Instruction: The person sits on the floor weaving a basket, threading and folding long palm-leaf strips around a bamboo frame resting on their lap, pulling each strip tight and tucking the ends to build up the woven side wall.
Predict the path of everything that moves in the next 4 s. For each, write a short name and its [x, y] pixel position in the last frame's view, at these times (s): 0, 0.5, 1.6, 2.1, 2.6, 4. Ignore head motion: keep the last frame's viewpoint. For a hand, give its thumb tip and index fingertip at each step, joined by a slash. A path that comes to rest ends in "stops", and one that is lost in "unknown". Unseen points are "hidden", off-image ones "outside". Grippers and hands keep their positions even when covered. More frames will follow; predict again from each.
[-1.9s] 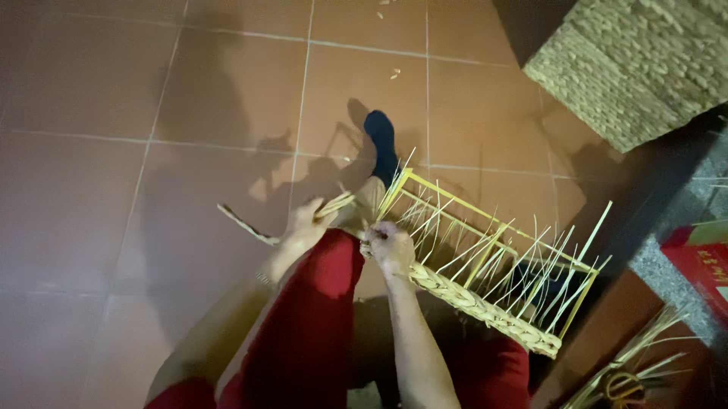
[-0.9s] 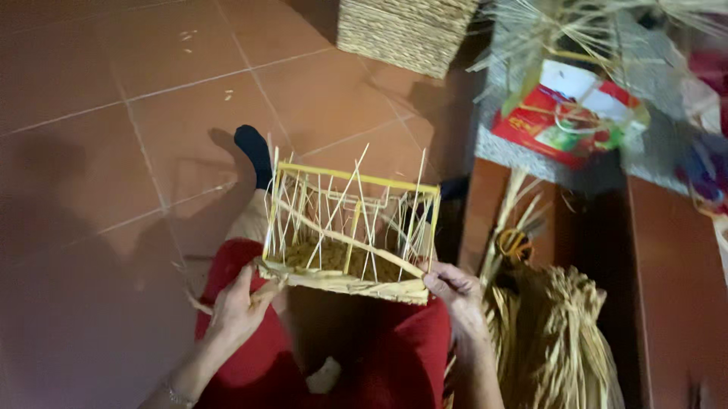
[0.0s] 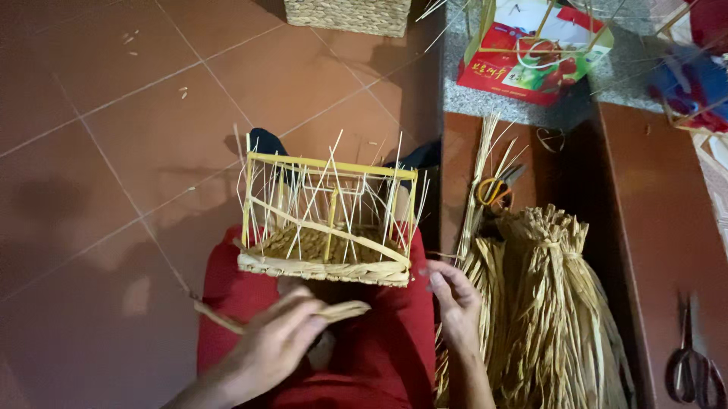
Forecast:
long dried palm-leaf strip: [273, 328] [274, 338] [262, 257] [300, 263] [286, 262] [307, 275]
left hand: [322, 323]/[321, 317] [372, 324]/[370, 320] [357, 267]/[350, 265] [359, 265]/[359, 263] [370, 254]/[364, 251] [361, 272]/[354, 267]
right hand: [435, 277]/[430, 265] [398, 320]/[394, 309] [408, 264]/[407, 255] [404, 256]/[396, 252] [400, 255]/[393, 247] [470, 277]/[464, 278]

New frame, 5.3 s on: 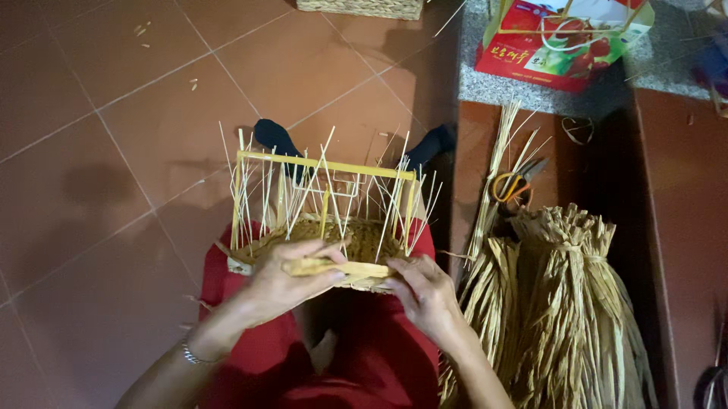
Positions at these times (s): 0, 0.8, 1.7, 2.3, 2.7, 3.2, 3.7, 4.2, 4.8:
long dried palm-leaf strip: [301, 278] [303, 305] [299, 314] [288, 279] [288, 288] [274, 319] [249, 291] hidden hidden
left hand: [339, 277]/[341, 262] [264, 241]/[287, 231] [369, 316]/[374, 310] [314, 279]/[325, 273] [302, 289]/[318, 278] [333, 317]/[327, 292] [292, 304]/[303, 272] [234, 224]/[219, 202] [338, 254]/[337, 256]
right hand: [392, 283]/[392, 263] [403, 266]/[401, 261] [386, 269]/[385, 253] [377, 273]/[381, 269] [378, 265]/[386, 261] [372, 266]/[364, 259] [368, 273]/[368, 261] [374, 264]/[378, 261] [373, 266]/[373, 259]

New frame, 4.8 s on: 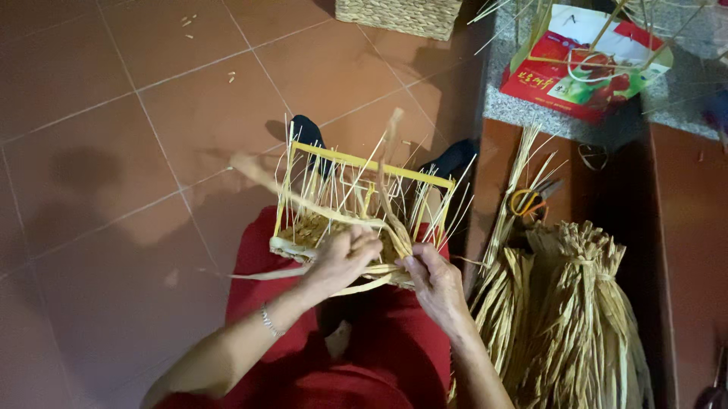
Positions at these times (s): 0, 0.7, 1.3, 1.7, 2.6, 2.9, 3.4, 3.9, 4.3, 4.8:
left hand: [375, 245]/[373, 248] [327, 264]/[340, 249] [333, 264]/[330, 249] [342, 306]/[346, 275] [379, 253]/[376, 247] [366, 260]/[366, 265] [323, 266]/[331, 250] [312, 269]/[317, 255] [313, 277]/[319, 256] [335, 303]/[329, 255]
right hand: [407, 260]/[407, 254] [383, 266]/[388, 257] [394, 256]/[403, 254] [394, 260]/[379, 249] [393, 264]/[395, 257] [388, 255]/[389, 250] [378, 262]/[378, 253] [450, 285]/[452, 279] [524, 307]/[531, 300] [525, 295]/[534, 298]

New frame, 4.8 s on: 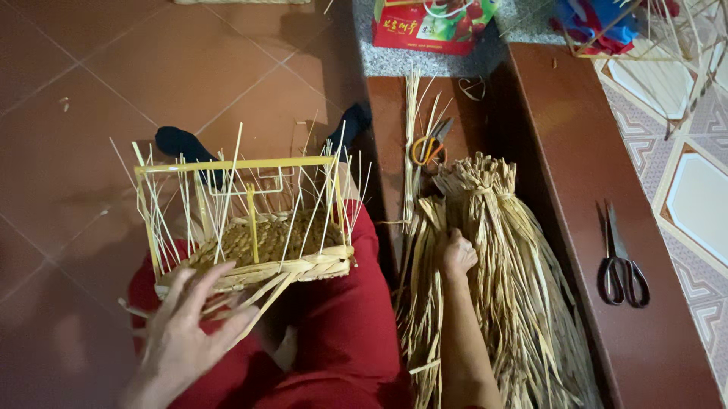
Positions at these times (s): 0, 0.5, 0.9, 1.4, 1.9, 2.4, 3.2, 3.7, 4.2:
partly woven basket with yellow frame: [248, 227] [248, 227] [248, 227] [243, 214] [226, 213] [231, 209] stops
long dried palm-leaf strip: [444, 307] [400, 323] [327, 348] [110, 369] [227, 333] [239, 330] [195, 312] [185, 301] [159, 323]
left hand: [251, 311]/[229, 265] [317, 283]/[329, 271] [305, 277]/[325, 265] outside [240, 264]/[241, 257] [280, 258]/[278, 257] [226, 305]/[228, 282] [215, 279]/[215, 268] [226, 304]/[225, 275]
right hand: [443, 229]/[452, 229] [387, 270]/[389, 267] [314, 296]/[313, 293] [321, 259]/[317, 247] [288, 252]/[290, 244] [295, 261]/[298, 258] [285, 241]/[260, 233] [281, 244]/[262, 240] [272, 244]/[260, 242]

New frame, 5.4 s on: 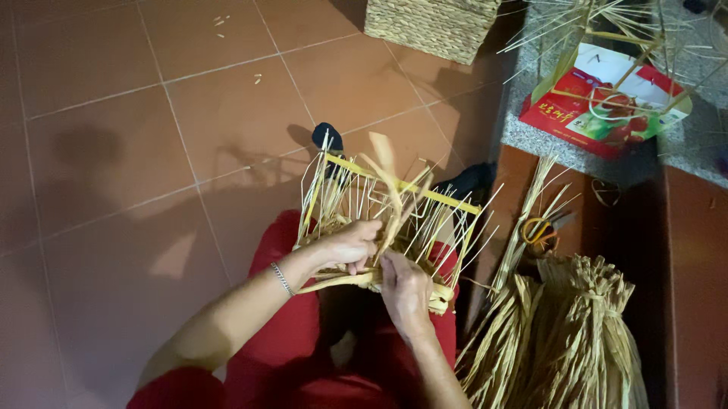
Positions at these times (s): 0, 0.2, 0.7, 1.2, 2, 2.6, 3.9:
partly woven basket with yellow frame: [387, 233] [385, 234] [386, 236] [389, 232] [388, 231] [389, 231] [406, 232]
left hand: [375, 248]/[384, 242] [377, 248]/[379, 248] [359, 265]/[364, 242] [339, 250]/[335, 255] [268, 217]/[282, 229] [268, 221]/[287, 237] [360, 327]/[377, 311]
right hand: [387, 261]/[387, 254] [379, 269]/[377, 266] [383, 263]/[383, 254] [381, 269]/[384, 254] [406, 273]/[408, 264] [457, 286]/[457, 269] [397, 275]/[398, 266]

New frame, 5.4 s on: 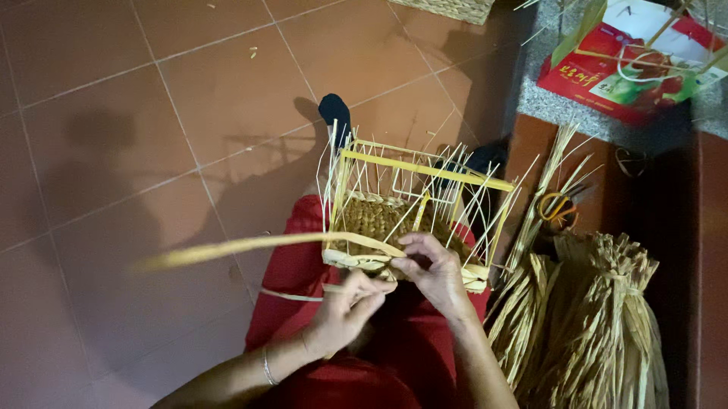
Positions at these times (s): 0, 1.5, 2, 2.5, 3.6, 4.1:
left hand: [379, 295]/[376, 292] [333, 306]/[341, 289] [347, 273]/[359, 253] [386, 240]/[385, 239] [342, 276]/[332, 232] [330, 254]/[328, 247]
right hand: [396, 262]/[399, 245] [389, 265]/[377, 253] [384, 262]/[393, 260] [389, 259]/[389, 254] [370, 260]/[370, 255] [371, 242]/[386, 222]

